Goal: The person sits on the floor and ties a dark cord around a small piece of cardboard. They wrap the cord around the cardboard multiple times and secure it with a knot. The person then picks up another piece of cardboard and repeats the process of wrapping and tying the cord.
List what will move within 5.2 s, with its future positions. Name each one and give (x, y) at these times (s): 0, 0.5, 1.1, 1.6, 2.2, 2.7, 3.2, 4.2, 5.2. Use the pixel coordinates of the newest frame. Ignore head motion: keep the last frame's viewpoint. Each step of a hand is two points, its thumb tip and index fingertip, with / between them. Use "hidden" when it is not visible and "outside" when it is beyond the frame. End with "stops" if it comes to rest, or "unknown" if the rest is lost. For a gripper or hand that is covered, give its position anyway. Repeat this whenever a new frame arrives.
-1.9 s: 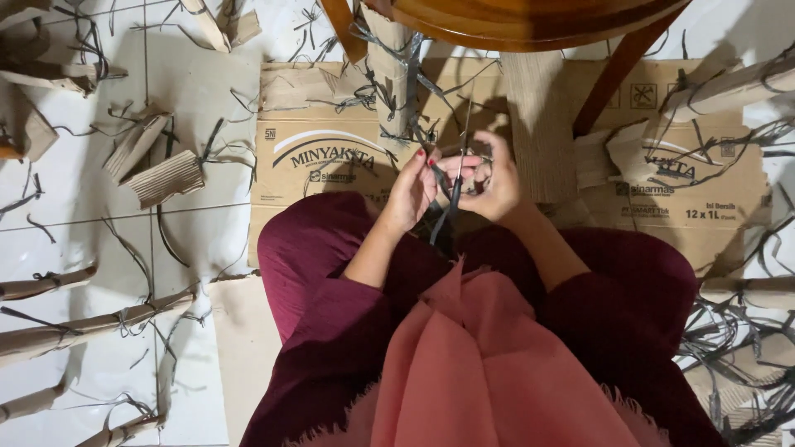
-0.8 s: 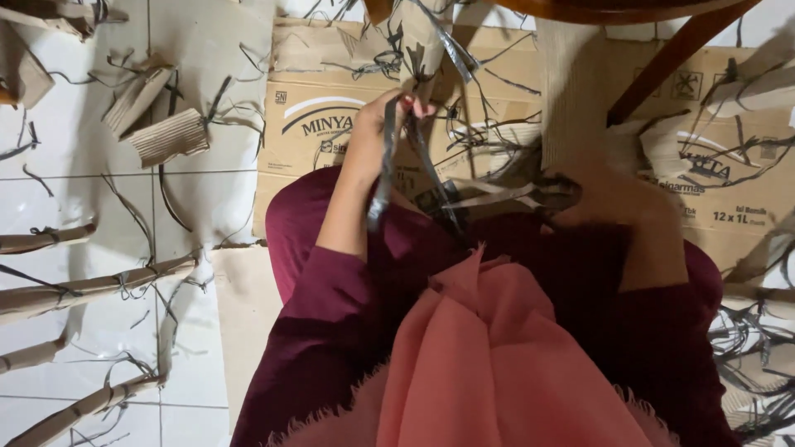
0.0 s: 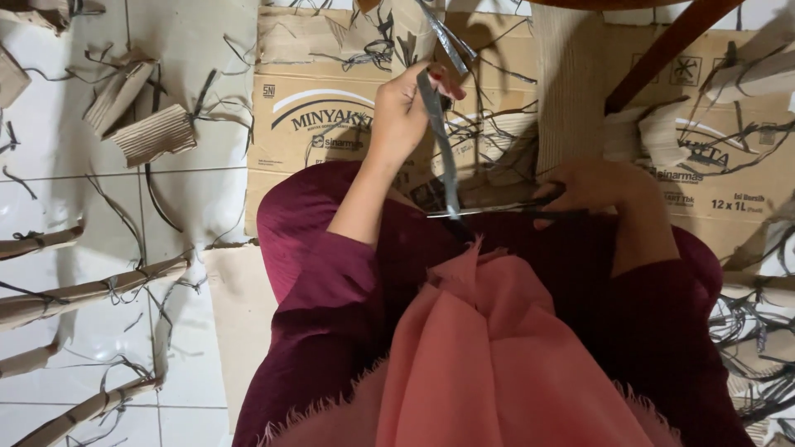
black-handled scissors: (512, 209) (508, 206) (492, 161) hidden hidden hidden hidden hidden hidden
dark plastic cord: (440, 130) (441, 129) (477, 117) (487, 118) (485, 112) (484, 117) (490, 125) (492, 122) (497, 116)
left hand: (437, 73)/(454, 95) (423, 73)/(444, 67) (480, 105)/(473, 124) (497, 118)/(500, 131) (494, 118)/(492, 102) (492, 125)/(485, 111) (493, 135)/(492, 125) (493, 140)/(490, 123) (489, 128)/(497, 120)
right hand: (535, 223)/(538, 225) (535, 221)/(538, 220) (497, 172)/(513, 177) (492, 117)/(485, 102) (480, 125)/(487, 114) (486, 129)/(487, 123) (495, 141)/(499, 132) stops

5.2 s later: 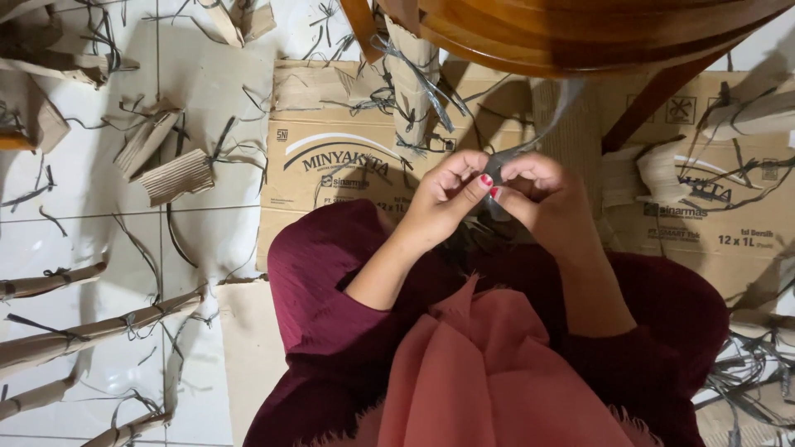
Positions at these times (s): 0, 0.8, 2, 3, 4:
dark plastic cord: (497, 165) (496, 165) (486, 169) (487, 175) (383, 140)
left hand: (488, 179)/(496, 171) (486, 174)/(492, 168) (490, 176)/(486, 150) (486, 169)/(484, 149) (376, 138)/(392, 134)
right hand: (499, 192)/(502, 179) (492, 174)/(503, 166) (490, 170)/(497, 166) (538, 156)/(508, 163) (527, 170)/(530, 179)

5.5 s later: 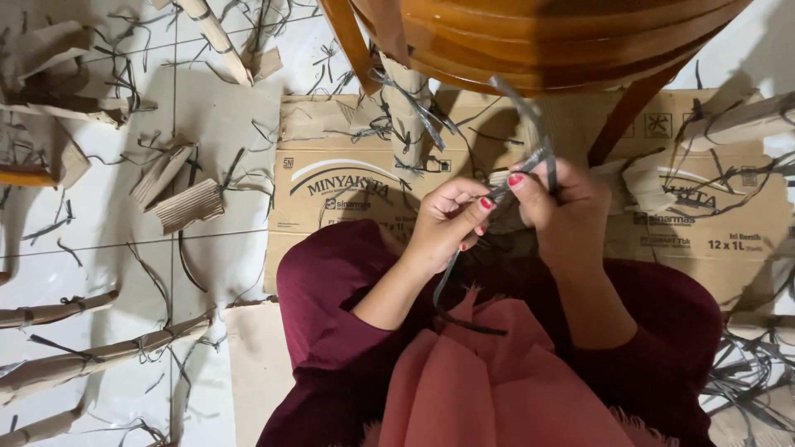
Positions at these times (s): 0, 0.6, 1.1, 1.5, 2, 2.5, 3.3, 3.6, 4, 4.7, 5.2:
dark plastic cord: (497, 195) (489, 184) (487, 189) (489, 189) (489, 190) (487, 188) (489, 188) (490, 189) (483, 179) stops
left hand: (487, 199)/(489, 193) (485, 192)/(482, 179) (485, 195)/(484, 186) (485, 196)/(485, 191) (484, 199)/(485, 190) (479, 198)/(480, 188) (484, 202)/(485, 184) (491, 205)/(491, 182) (477, 192)/(477, 173) (473, 187)/(475, 169) (472, 183)/(475, 167)
right hand: (512, 172)/(518, 176) (497, 185)/(511, 183) (489, 194)/(499, 205) (484, 192)/(502, 227) (480, 193)/(503, 229) (479, 193)/(505, 230) (480, 192)/(507, 224) (483, 191)/(502, 222) (482, 180)/(488, 176) (486, 179)/(494, 171) (486, 180)/(490, 170)

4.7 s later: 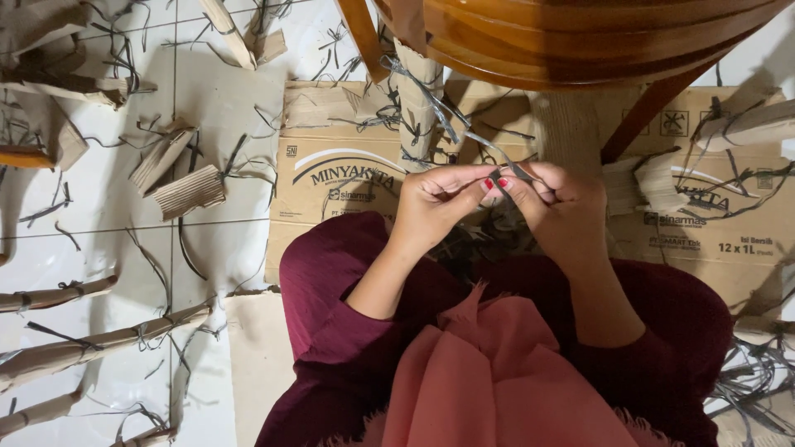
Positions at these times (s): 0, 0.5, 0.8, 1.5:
right hand: (502, 177)/(511, 170) (502, 179)/(507, 168) (494, 182)/(496, 173) (510, 182)/(501, 193)

